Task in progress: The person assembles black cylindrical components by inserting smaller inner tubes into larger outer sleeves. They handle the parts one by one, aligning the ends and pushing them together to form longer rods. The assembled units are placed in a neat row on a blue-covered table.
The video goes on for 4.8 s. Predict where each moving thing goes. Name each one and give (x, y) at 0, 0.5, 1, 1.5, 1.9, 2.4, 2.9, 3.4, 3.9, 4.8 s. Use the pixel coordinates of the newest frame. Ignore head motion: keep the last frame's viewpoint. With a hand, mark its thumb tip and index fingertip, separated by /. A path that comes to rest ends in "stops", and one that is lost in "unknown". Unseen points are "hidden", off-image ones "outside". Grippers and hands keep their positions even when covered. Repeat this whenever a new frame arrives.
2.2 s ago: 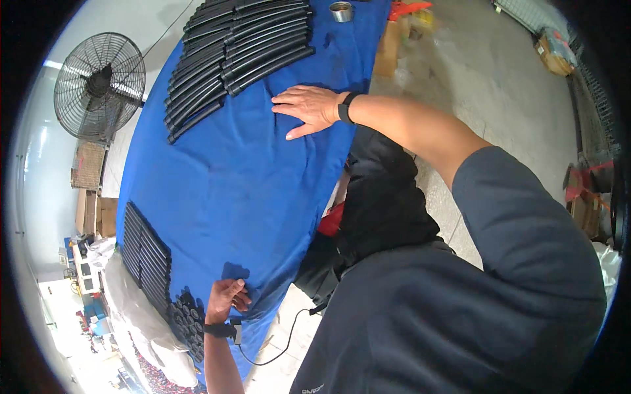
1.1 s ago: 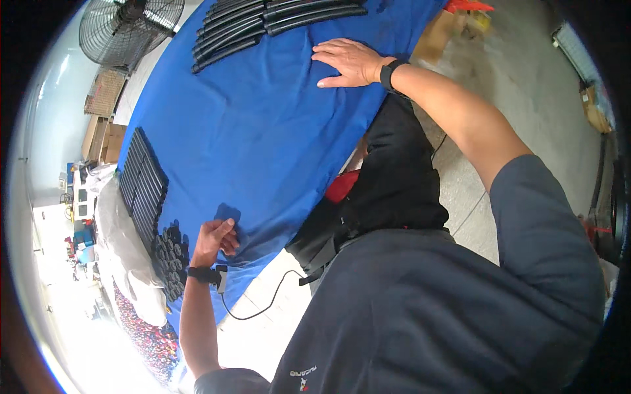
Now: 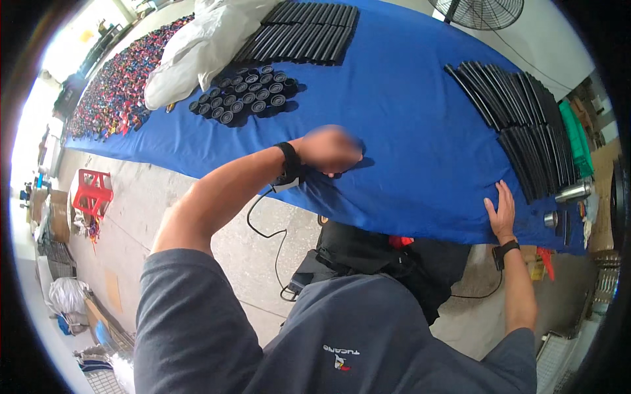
bunch of four black tubes: (331, 44) (331, 44) (331, 44) (331, 44) (331, 44) (331, 44) (334, 41) (342, 50) (362, 64) (395, 118)
left hand: (361, 157)/(347, 165) (359, 158)/(345, 168) (353, 161)/(339, 172) (357, 59)/(348, 71) (335, 8)/(328, 12) (330, 42)/(309, 31) (338, 55)/(323, 40) (346, 66)/(334, 46) (356, 85)/(361, 57) (386, 128)/(395, 97)
right hand: (487, 199)/(499, 183) (487, 199)/(497, 186) (458, 72)/(449, 70) (433, 71)/(427, 75) (428, 70)/(421, 74) (425, 69)/(419, 73) (443, 67)/(437, 71) (441, 67)/(434, 71) (442, 65)/(434, 69) (436, 64)/(424, 65)

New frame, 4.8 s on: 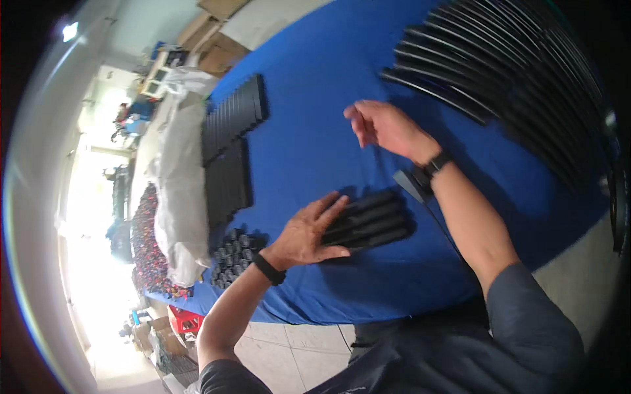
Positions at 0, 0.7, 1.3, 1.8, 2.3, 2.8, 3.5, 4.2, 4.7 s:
bunch of four black tubes: (359, 222) (350, 233) stops
bunch of four black tubes: (252, 100) (247, 101) (262, 85) (317, 113) (347, 173) (351, 181) (341, 183) (337, 187) (337, 187)
left hand: (349, 254)/(344, 197) (257, 117)/(248, 113) (279, 94)/(256, 91) (309, 151)/(310, 114) (335, 197)/(331, 155) (336, 197)/(325, 160) (281, 184)/(285, 174) (194, 135)/(201, 145) (215, 137)/(207, 140)
right hand: (361, 107)/(350, 118) (342, 169)/(334, 169) (343, 161)/(338, 163) (372, 96)/(368, 97) (351, 136)/(344, 133) (353, 146)/(346, 141) (351, 137)/(345, 135) (356, 143)/(353, 140) (358, 149)/(356, 143)

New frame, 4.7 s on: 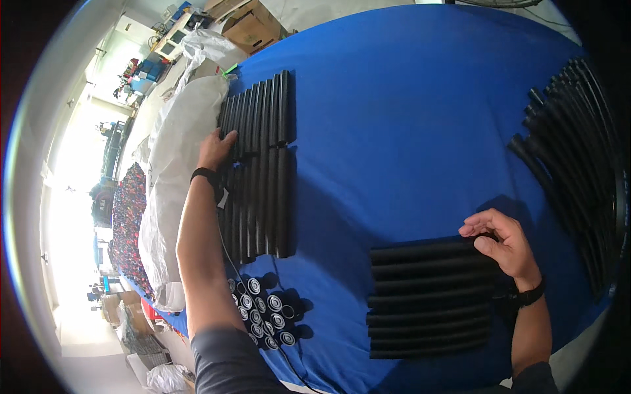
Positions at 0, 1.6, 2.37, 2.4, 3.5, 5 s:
row of black tubes: (255, 115) (278, 109) (299, 103) (299, 103) (321, 97) (318, 96)
row of black tubes: (257, 204) (257, 204) (281, 203) (280, 203) (287, 207) (287, 209)
single black tube: (223, 123) (237, 123) (253, 119) (254, 119) (270, 112) (268, 110)
left hand: (234, 131)/(220, 132) (237, 126)/(226, 115) (250, 128)/(246, 113) (251, 128)/(246, 113) (265, 113)/(257, 105) (241, 212)/(239, 195)
right hand: (476, 239)/(469, 224) (470, 244)/(461, 229) (470, 244)/(463, 229) (470, 244)/(463, 229) (469, 242)/(460, 228) (466, 237)/(456, 226)

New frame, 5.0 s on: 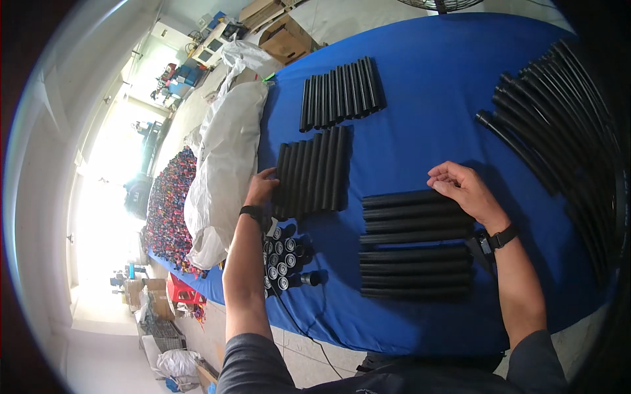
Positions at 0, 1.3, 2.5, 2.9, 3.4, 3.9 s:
bunch of four black tubes: (415, 217) (419, 232) (407, 229) (408, 237) stops
row of black tubes: (312, 173) (326, 167) (356, 164) (353, 161) (342, 169) (342, 169)
left hand: (277, 180)/(277, 169) (288, 185)/(286, 172) (317, 175)/(316, 160) (312, 168)/(309, 157) (286, 193)/(279, 181) (410, 322)/(416, 291)
right hand: (436, 182)/(432, 178) (440, 205)/(427, 196) (402, 192)/(397, 153) (399, 184)/(391, 148) (398, 172)/(396, 145) (451, 200)/(452, 169)

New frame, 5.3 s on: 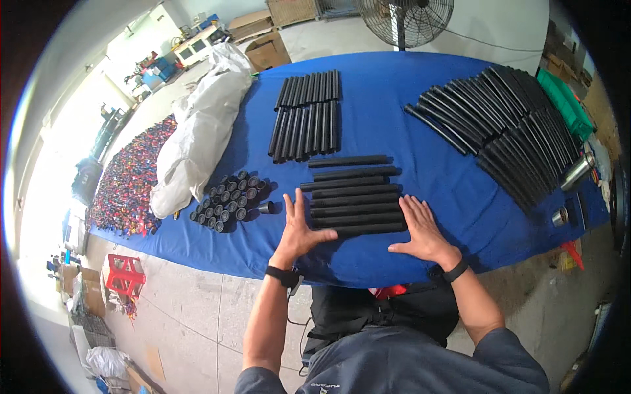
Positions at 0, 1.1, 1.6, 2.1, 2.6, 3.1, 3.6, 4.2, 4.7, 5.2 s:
single black tube: (280, 95) (283, 93) (273, 95) (274, 95) (370, 253) (363, 240) stops
left hand: (335, 237)/(294, 191) (279, 103)/(283, 96) (267, 109)/(266, 105) (257, 117)/(262, 116) (323, 275)/(334, 257) (326, 251)/(322, 226) (328, 251)/(318, 226) (335, 255)/(320, 230) stops
right hand: (392, 248)/(405, 198) (437, 207)/(440, 181) (438, 205)/(439, 179) (432, 196)/(438, 173) (428, 197)/(436, 178) (436, 196)/(441, 182) (403, 246)/(407, 223) (402, 251)/(407, 221) (391, 234)/(403, 209) (391, 218)/(403, 205)

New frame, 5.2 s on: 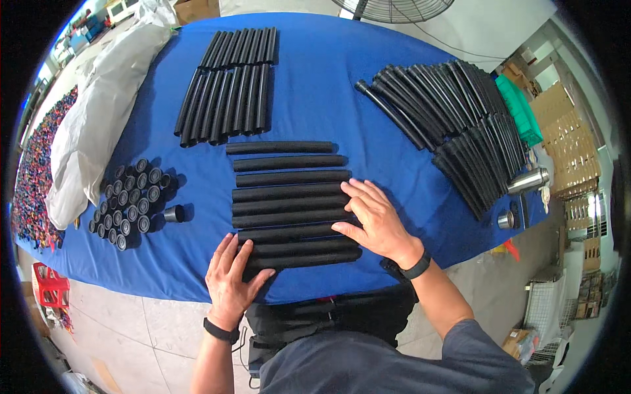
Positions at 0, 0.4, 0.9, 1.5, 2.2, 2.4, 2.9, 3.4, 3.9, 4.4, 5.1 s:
left hand: (269, 272)/(248, 242) (271, 270)/(250, 242) (265, 268)/(246, 240) (274, 271)/(240, 236) (275, 271)/(241, 236) (275, 268)/(242, 233) (276, 271)/(245, 235) (277, 266)/(248, 230) (276, 261)/(239, 224) (265, 261)/(231, 225) (266, 254)/(236, 221)
right hand: (338, 225)/(353, 208) (329, 205)/(343, 165) (336, 188)/(343, 162) (343, 196)/(342, 159) (339, 202)/(337, 166) (348, 192)/(346, 163) (409, 231)/(412, 220) (408, 231)/(410, 225) (359, 323)/(359, 316) (348, 277)/(361, 255) (331, 310)/(324, 289)

